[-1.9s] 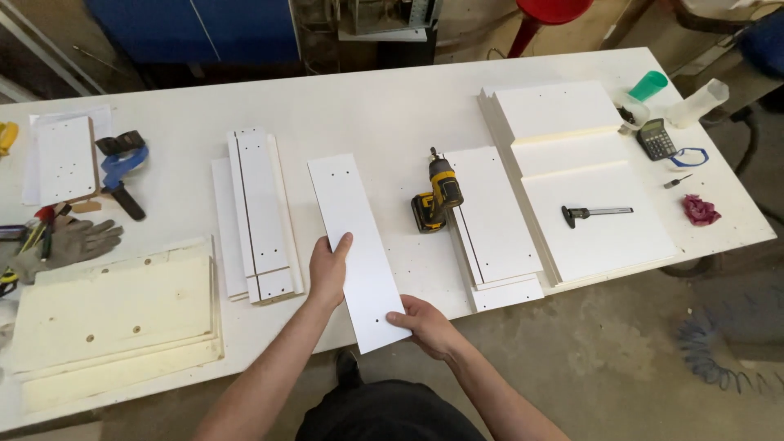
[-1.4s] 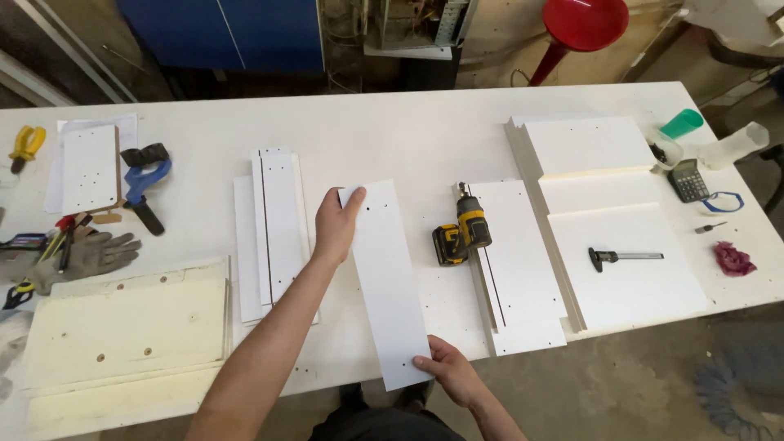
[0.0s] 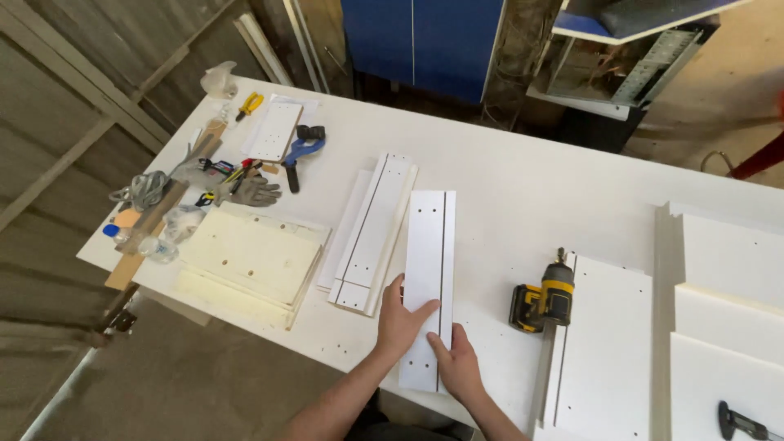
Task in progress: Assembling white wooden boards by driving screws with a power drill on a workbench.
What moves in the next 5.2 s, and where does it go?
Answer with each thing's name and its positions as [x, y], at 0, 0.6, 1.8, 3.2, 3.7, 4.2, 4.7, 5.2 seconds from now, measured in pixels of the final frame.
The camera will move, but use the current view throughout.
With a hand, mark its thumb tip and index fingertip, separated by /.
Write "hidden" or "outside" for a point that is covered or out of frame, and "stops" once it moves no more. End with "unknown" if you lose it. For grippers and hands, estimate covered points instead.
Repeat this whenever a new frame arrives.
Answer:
white grooved board with four holes: [429, 288] [264, 230] [245, 251] stops
white grooved board with four holes: [377, 220] [377, 220] [364, 206] [427, 326] [417, 268] [441, 311] stops
yellow and black cordless drill: [548, 298] [548, 298] [548, 298] [548, 298] [548, 298] [547, 282] [494, 261] [496, 272]
left hand: [437, 300]/[400, 276] [275, 256]/[248, 227] [374, 216]/[359, 193] [395, 300]/[451, 316] [417, 271]/[419, 255] [458, 325]/[441, 294] [469, 256]/[490, 216] [474, 257]/[496, 240]
right hand: [433, 333]/[438, 330] [385, 341]/[391, 336] [462, 390]/[458, 409] [424, 276]/[460, 214] [450, 371]/[443, 369] [527, 280]/[534, 284] [483, 261]/[492, 272] [484, 268]/[489, 278]

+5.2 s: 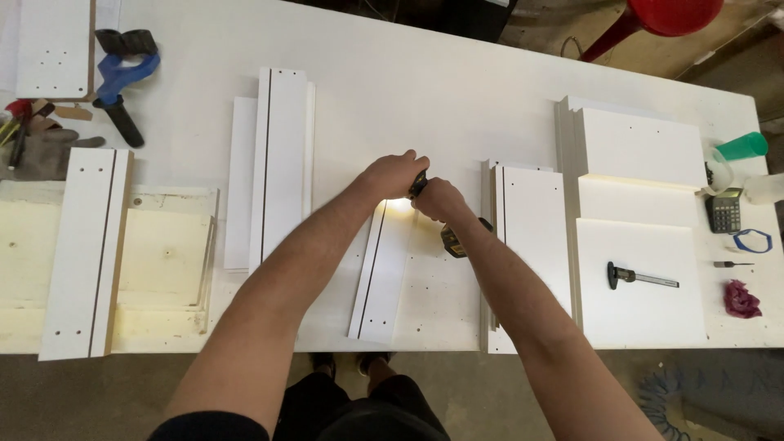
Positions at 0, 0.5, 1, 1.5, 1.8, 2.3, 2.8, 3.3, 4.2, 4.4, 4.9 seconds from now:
yellow and black cordless drill: [435, 206] [436, 204] [437, 206] [451, 212] [446, 215] [448, 211] [449, 213] [429, 316] [415, 340] stops
left hand: [407, 191]/[427, 168] [408, 192]/[427, 170] [407, 188]/[430, 167] [422, 189]/[445, 175] [420, 193]/[442, 178] [421, 194]/[435, 180] [423, 192]/[444, 176] [392, 297]/[413, 277] [380, 332]/[392, 308] stops
right hand: [418, 201]/[425, 211] [424, 199]/[428, 210] [426, 198]/[428, 211] [438, 205]/[442, 220] [433, 204]/[436, 215] [433, 207]/[439, 217] [433, 207]/[438, 220] [398, 306]/[411, 306] [392, 328]/[400, 332] stops

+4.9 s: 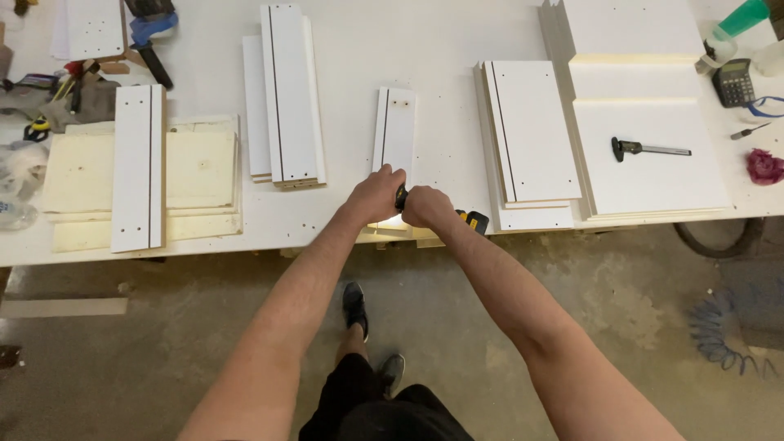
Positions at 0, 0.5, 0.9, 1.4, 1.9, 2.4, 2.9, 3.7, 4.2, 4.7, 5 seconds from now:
white grooved board with four holes: [393, 154] [393, 154] [393, 154] [393, 154] [393, 154] [393, 154] [393, 154] [372, 175] [379, 153] [379, 165] [345, 111]
yellow and black cordless drill: [429, 208] [444, 209] [441, 209] [442, 210] [440, 210] [438, 209] [470, 142] stops
left hand: [395, 210]/[402, 187] [408, 203]/[422, 180] [407, 207]/[419, 186] [408, 209]/[416, 189] [410, 208]/[417, 188] [414, 214]/[416, 162] [335, 234]/[329, 223] [394, 186]/[360, 147] [249, 299]/[226, 316] [358, 168]/[343, 199] [333, 120]/[317, 146]
right hand: [406, 209]/[415, 213] [423, 209]/[430, 215] [422, 211]/[428, 219] [419, 211]/[428, 216] [419, 210]/[428, 215] [422, 217]/[433, 219] [454, 141]/[463, 141] [425, 162]/[420, 167] [407, 121]/[392, 131] [396, 113]/[409, 56] outside

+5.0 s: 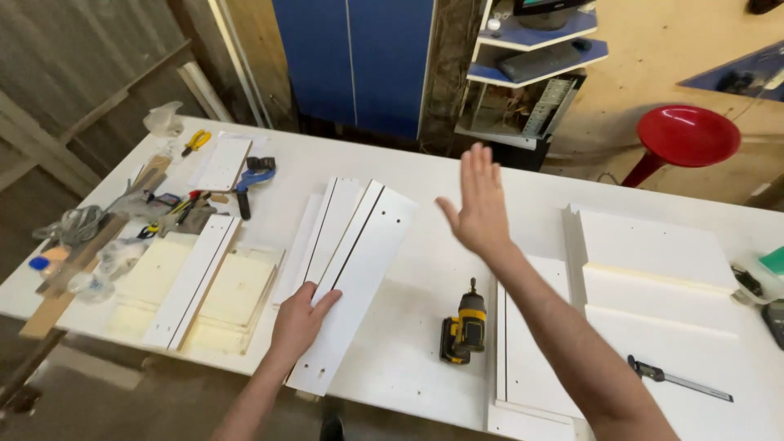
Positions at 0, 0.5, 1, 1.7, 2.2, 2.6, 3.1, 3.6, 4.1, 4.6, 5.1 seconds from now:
white grooved board with four holes: [352, 285] [321, 181] [197, 284] [184, 280] stops
white grooved board with holes at its ends: [333, 229] [333, 229] [333, 229] [328, 244] [371, 260] [355, 259] [384, 278] [396, 320] [375, 340] [373, 327] [371, 332]
yellow and black cordless drill: [466, 327] [466, 327] [466, 327] [466, 327] [466, 327] [466, 327] [466, 327] [466, 327] [469, 323] [452, 272] [444, 268]
left hand: [337, 293]/[322, 307] [302, 177]/[288, 201] [181, 268]/[170, 284] [227, 288]/[208, 278] [295, 294]/[297, 294] [338, 244]/[352, 248] [352, 242]/[407, 270] [405, 308]/[382, 300] [375, 327]/[362, 311] [387, 350]/[376, 314] [387, 350]/[378, 317]
right hand: [436, 196]/[464, 153] [343, 360]/[342, 359] [393, 378]/[399, 396] [300, 277]/[343, 268] [393, 295]/[350, 287] [335, 320]/[383, 288] [367, 334]/[386, 326] [392, 370]/[399, 380] [443, 323]/[460, 323] [441, 272]/[449, 282] [436, 267]/[444, 277]

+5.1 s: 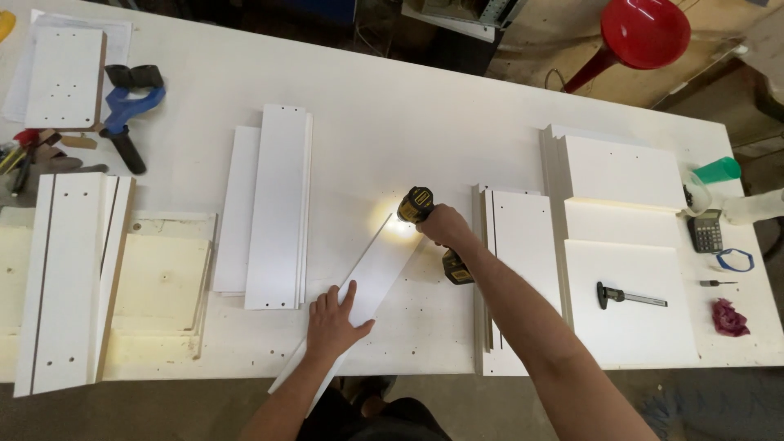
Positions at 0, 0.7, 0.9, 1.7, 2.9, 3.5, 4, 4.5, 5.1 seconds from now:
white grooved board with holes at its ends: [352, 305] [400, 270] [400, 270] [400, 270] [400, 270] [400, 270] [353, 301] [413, 223] [421, 241]
yellow and black cordless drill: [432, 228] [443, 232] [442, 232] [447, 229] [453, 238] [451, 241] [494, 291] [469, 383] [420, 324]
left hand: [371, 321]/[354, 284] [432, 197]/[429, 198] [432, 199]/[429, 201] [435, 194]/[431, 195] [444, 204]/[440, 209] [442, 206]/[438, 211] [347, 379]/[329, 335] [413, 282]/[396, 253] [409, 292]/[398, 291]
right hand: [419, 224]/[429, 235] [428, 220]/[431, 233] [427, 222]/[430, 233] [428, 221]/[431, 228] [439, 228]/[441, 239] [436, 228]/[439, 240] [473, 283]/[477, 290] [450, 376]/[454, 390] [392, 313]/[402, 311]

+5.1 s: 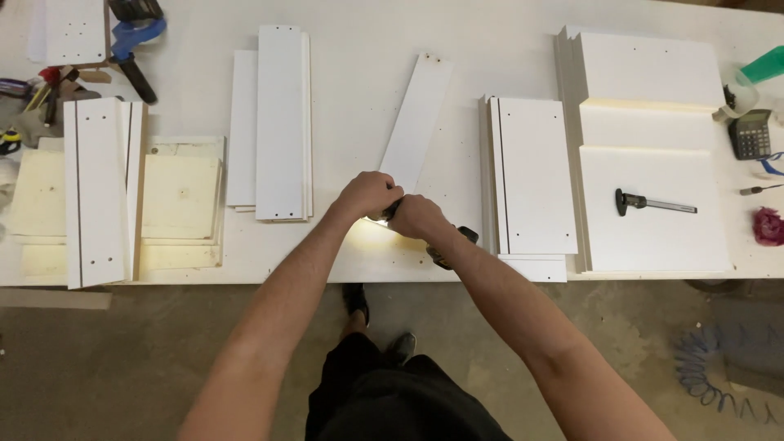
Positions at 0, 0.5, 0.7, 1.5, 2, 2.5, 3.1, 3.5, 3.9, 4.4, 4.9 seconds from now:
white grooved board with holes at its ends: [413, 137] [413, 137] [413, 137] [413, 137] [413, 137] [413, 137] [413, 137] [413, 137] [415, 139] [398, 147] [360, 272]
yellow and black cordless drill: [416, 225] [413, 223] [415, 222] [427, 220] [431, 230] [430, 225] [433, 223] [457, 223] [491, 202] stops
left hand: [403, 193]/[395, 198] [393, 192]/[389, 198] [393, 192]/[391, 200] [405, 187]/[401, 195] [407, 197]/[404, 203] [404, 200]/[400, 207] [407, 195]/[404, 203] [338, 182]/[337, 182] [405, 188]/[376, 170] [398, 194]/[372, 161] [276, 410]/[239, 398]
right hand: [391, 221]/[403, 222] [391, 218]/[400, 220] [392, 217]/[402, 218] [407, 216]/[413, 218] [404, 225]/[412, 228] [403, 224]/[412, 226] [408, 222]/[414, 223] [439, 221]/[446, 222] [474, 203]/[482, 199] [441, 255]/[433, 262] [356, 252]/[389, 278]

